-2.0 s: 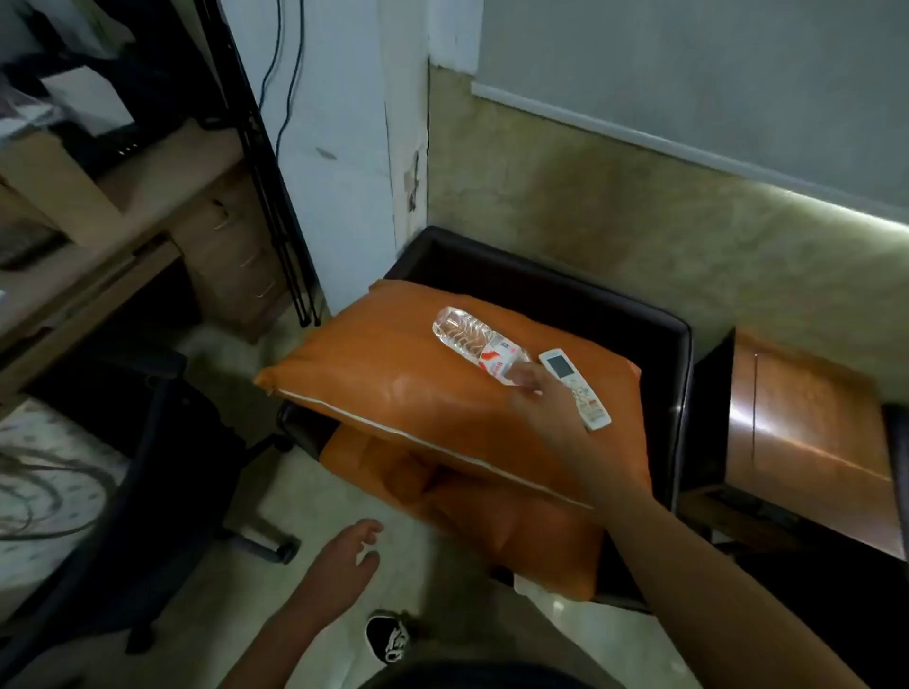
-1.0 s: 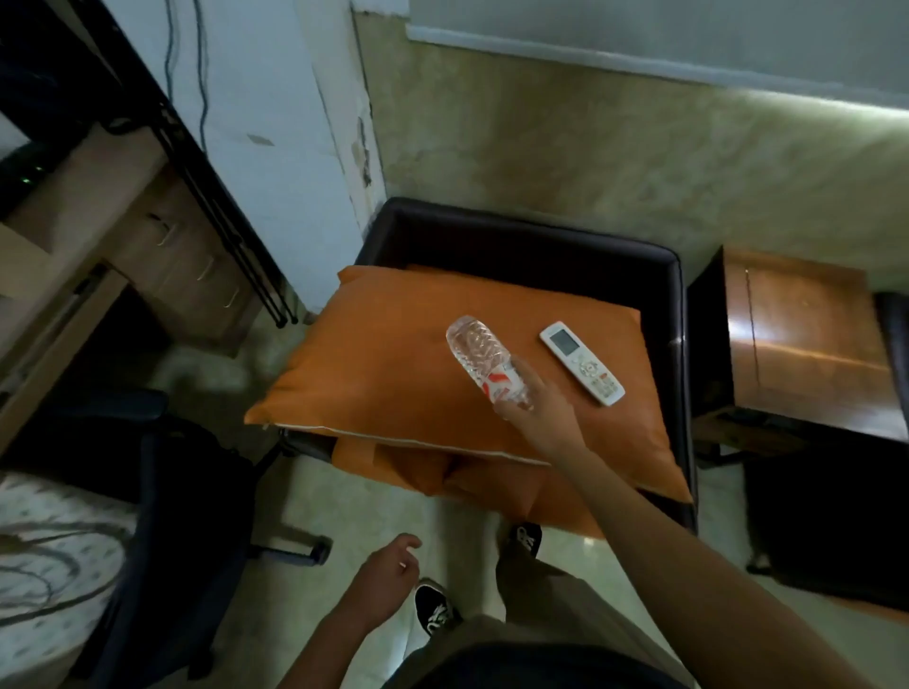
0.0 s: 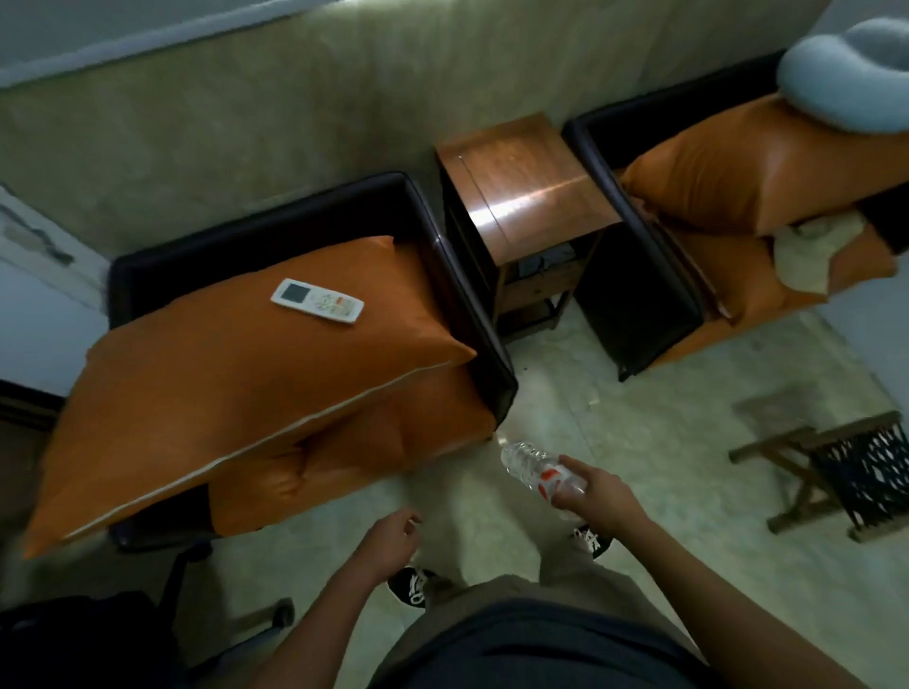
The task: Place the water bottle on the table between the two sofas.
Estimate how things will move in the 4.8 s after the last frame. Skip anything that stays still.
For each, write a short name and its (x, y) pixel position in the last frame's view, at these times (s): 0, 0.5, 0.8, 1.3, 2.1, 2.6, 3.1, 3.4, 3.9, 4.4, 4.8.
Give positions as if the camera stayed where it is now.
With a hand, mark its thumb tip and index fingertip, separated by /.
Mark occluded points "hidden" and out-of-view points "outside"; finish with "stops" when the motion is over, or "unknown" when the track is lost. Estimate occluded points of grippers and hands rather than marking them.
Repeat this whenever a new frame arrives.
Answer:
clear plastic water bottle: (544, 475) (690, 398) (703, 356) (667, 248) (589, 105) (522, 83) (471, 113) (479, 115) (462, 114) (452, 109) (452, 113)
left hand: (414, 527)/(423, 521) (554, 456)/(560, 452) (571, 411)/(575, 410) (566, 289)/(568, 293) (585, 148)/(557, 139) (527, 109)/(505, 104) (476, 138)/(456, 131) (477, 142)/(460, 137) (462, 136)/(449, 137) (451, 125)/(439, 131) (462, 150)/(448, 152)
right hand: (550, 498)/(560, 456) (693, 424)/(689, 396) (706, 379)/(706, 357) (671, 268)/(672, 252) (601, 85)/(587, 86) (533, 102)/(525, 94) (482, 134)/(480, 114) (485, 135)/(482, 125) (475, 134)/(472, 124) (468, 139)/(465, 124) (486, 152)/(488, 138)

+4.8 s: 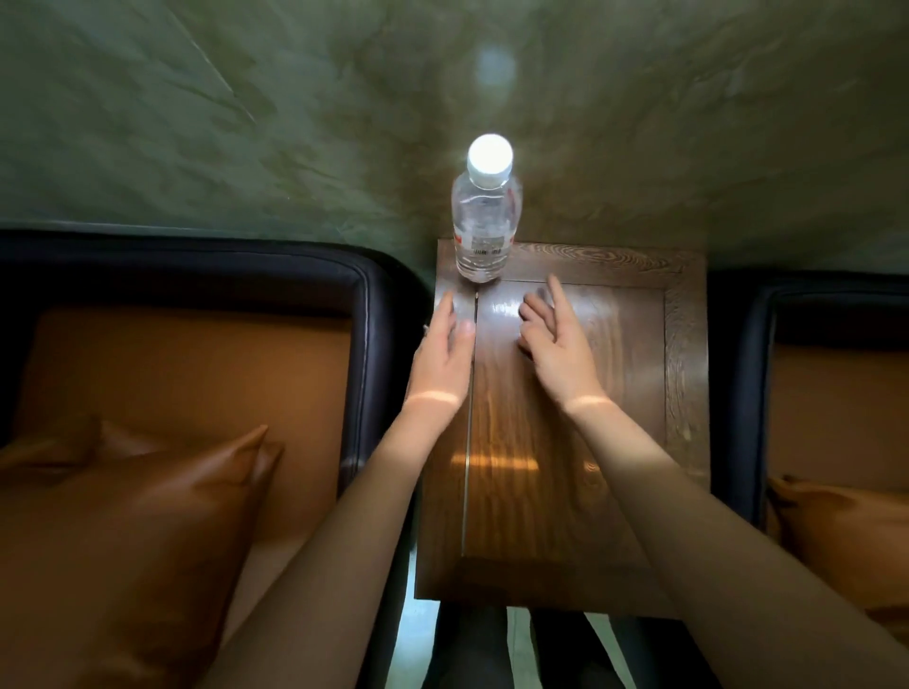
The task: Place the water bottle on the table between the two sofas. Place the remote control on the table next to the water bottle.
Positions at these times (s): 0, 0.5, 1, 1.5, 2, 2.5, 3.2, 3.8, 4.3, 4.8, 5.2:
left hand: (469, 322)/(450, 292) (462, 549)/(447, 502) outside outside outside outside outside outside outside outside outside
right hand: (526, 330)/(552, 284) (543, 485)/(554, 428) outside/(502, 686) outside outside outside outside outside outside outside outside

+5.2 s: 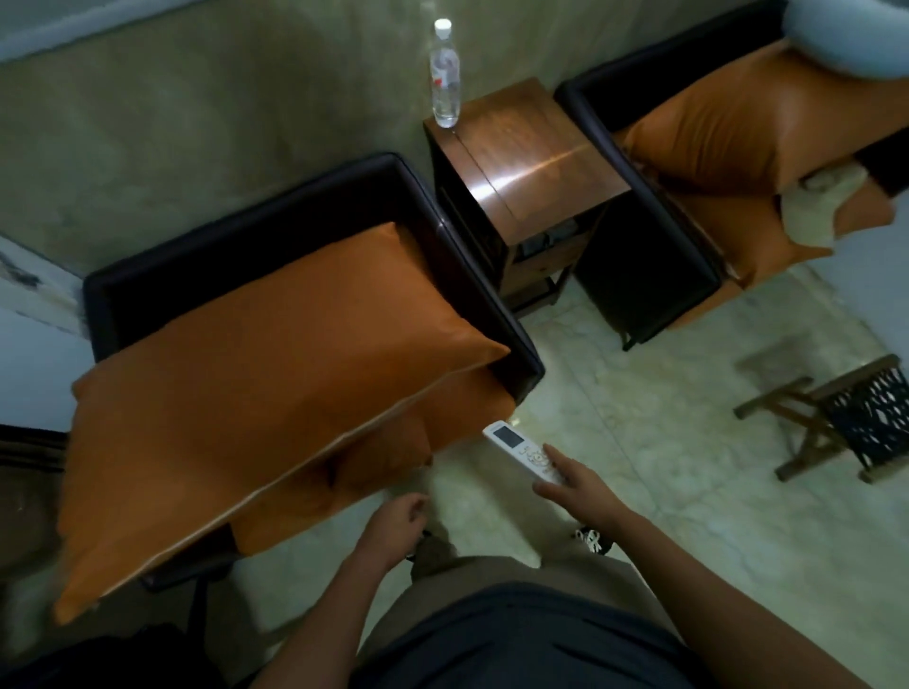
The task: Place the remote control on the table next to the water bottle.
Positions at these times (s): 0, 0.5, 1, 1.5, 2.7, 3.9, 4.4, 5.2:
white remote control: (524, 453) (726, 499) (783, 447) (708, 252) (539, 102) (495, 100) (483, 95) (481, 98)
left hand: (423, 511)/(427, 498) (604, 480)/(600, 467) (640, 392)/(635, 388) (601, 227)/(596, 227) (535, 111)/(516, 102) (510, 126)/(476, 115) (505, 124)/(475, 110) (502, 140)/(483, 127)
right hand: (535, 484)/(546, 443) (741, 532)/(740, 498) (790, 476)/(791, 459) (715, 268)/(712, 265) (559, 106)/(547, 88) (521, 118)/(520, 93) (513, 116)/(508, 88) (536, 135)/(527, 116)

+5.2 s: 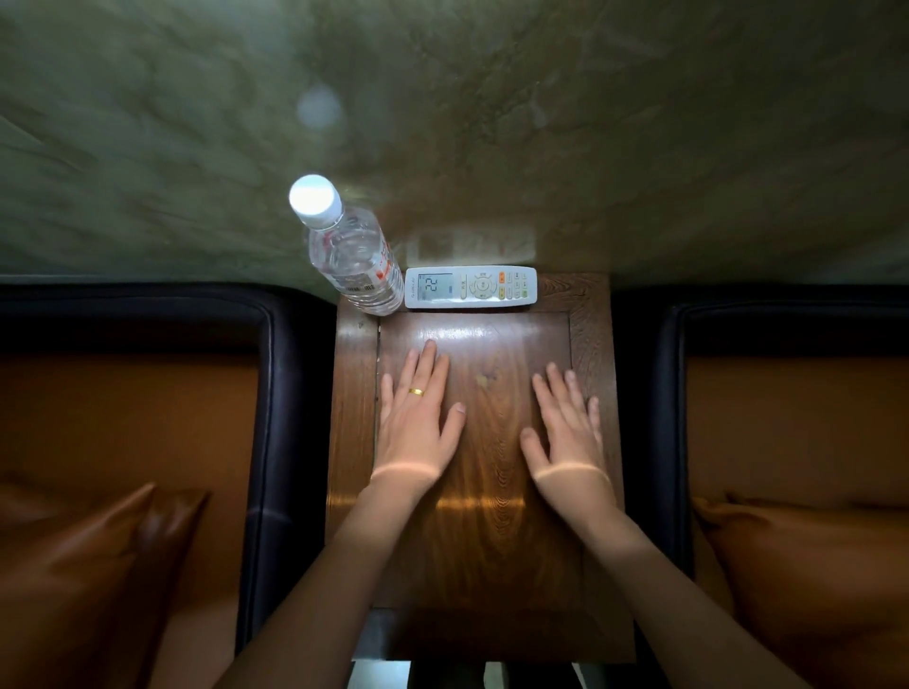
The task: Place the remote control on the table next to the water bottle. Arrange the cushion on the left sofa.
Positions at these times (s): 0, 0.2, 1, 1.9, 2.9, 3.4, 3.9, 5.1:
large orange cushion with white zipper: (57, 590) (57, 590) (57, 590) (57, 590) (57, 590) (57, 590) (57, 590) (27, 590)
left hand: (458, 401)/(441, 350) (449, 456)/(440, 398) outside outside outside outside outside outside
right hand: (527, 428)/(538, 371) (524, 486)/(530, 424) outside outside outside outside outside outside

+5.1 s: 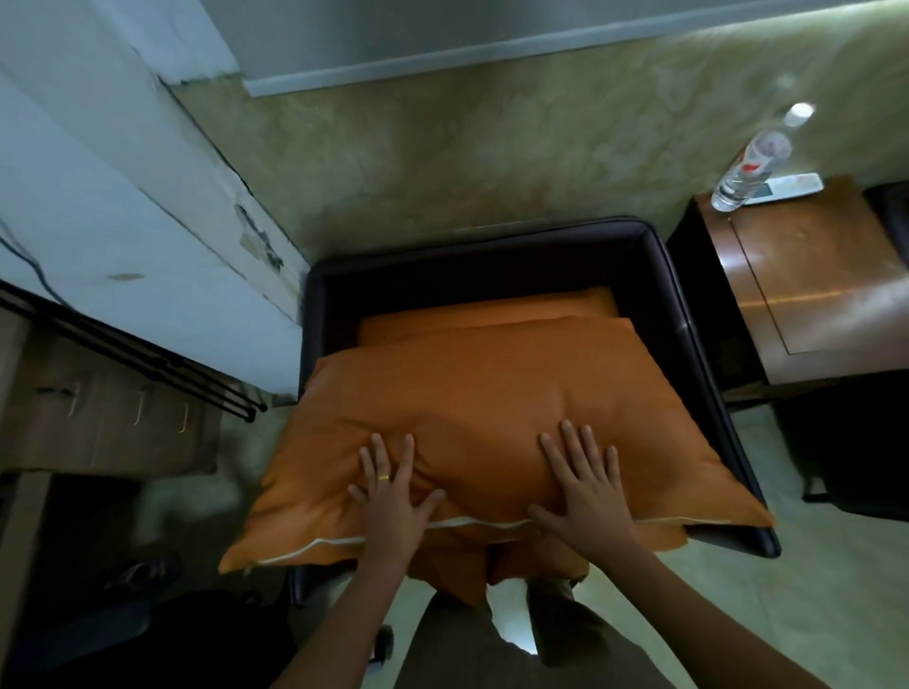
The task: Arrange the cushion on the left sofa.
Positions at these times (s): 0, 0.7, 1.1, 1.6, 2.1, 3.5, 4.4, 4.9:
large orange cushion with white zipper: (490, 433) (479, 391) (496, 368) (487, 325) (484, 328) (489, 304) (490, 299) (470, 298)
small orange cushion: (452, 571) (452, 571) (452, 571) (452, 571) (452, 571) (452, 571) (452, 571) (462, 479)
left hand: (445, 490)/(406, 435) (437, 392)/(406, 347) (457, 336)/(434, 302) (437, 257)/(433, 252) (447, 303)/(428, 277) (452, 298)/(434, 267) (434, 322)/(405, 297) (443, 453)/(407, 443)
right hand: (528, 506)/(549, 432) (501, 398)/(524, 342) (524, 345)/(541, 302) (500, 255)/(507, 248) (507, 288)/(515, 263) (522, 279)/(529, 248) (533, 288)/(547, 263) (468, 448)/(488, 415)

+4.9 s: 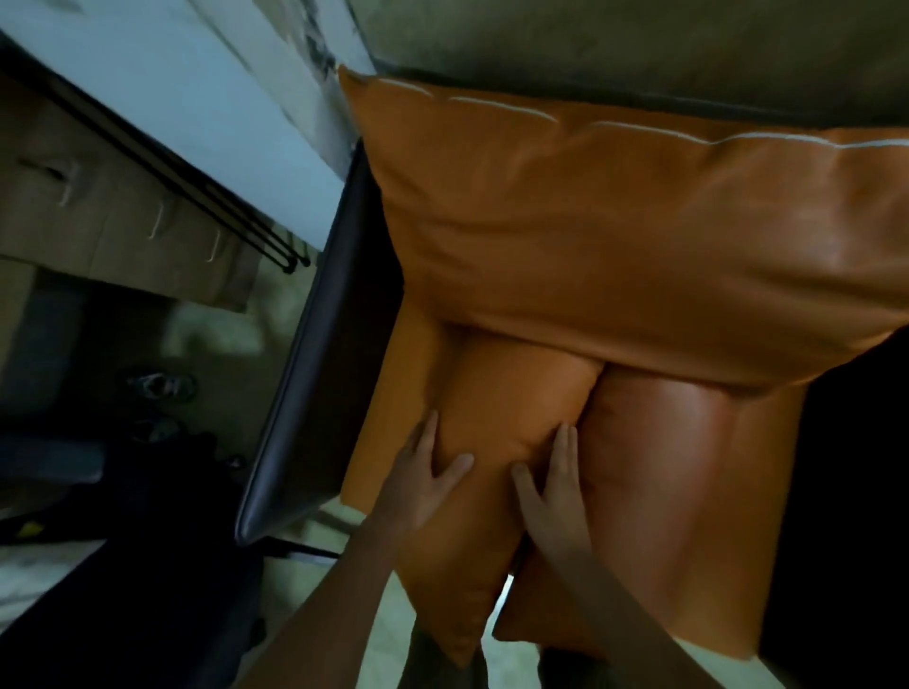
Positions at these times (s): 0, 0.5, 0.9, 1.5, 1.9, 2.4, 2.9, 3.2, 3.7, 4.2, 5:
small orange cushion: (490, 469) (481, 446) (458, 427) (421, 420) (383, 414) (374, 411) (369, 416) (367, 430) (428, 441) stops
small reddish-orange cushion: (632, 511) (632, 511) (632, 511) (632, 511) (632, 511) (632, 511) (632, 511) (632, 511) (616, 516) (660, 528) (702, 543)
left hand: (476, 455)/(433, 408) (427, 507)/(386, 445) (376, 526)/(338, 468) (334, 517)/(304, 500) (372, 513)/(307, 470) (370, 521)/(307, 464) (373, 515)/(315, 463) (417, 503)/(399, 455) (641, 494)/(587, 436) (692, 526)/(652, 455) (803, 564)/(750, 444)
right hand: (514, 461)/(563, 421) (461, 474)/(512, 428) (396, 495)/(415, 434) (425, 388)/(454, 317) (384, 386)/(392, 322) (352, 419)/(396, 360) (366, 418)/(403, 364) (493, 441)/(506, 391) (648, 528)/(692, 493) (683, 562)/(741, 537) (758, 601)/(779, 574)

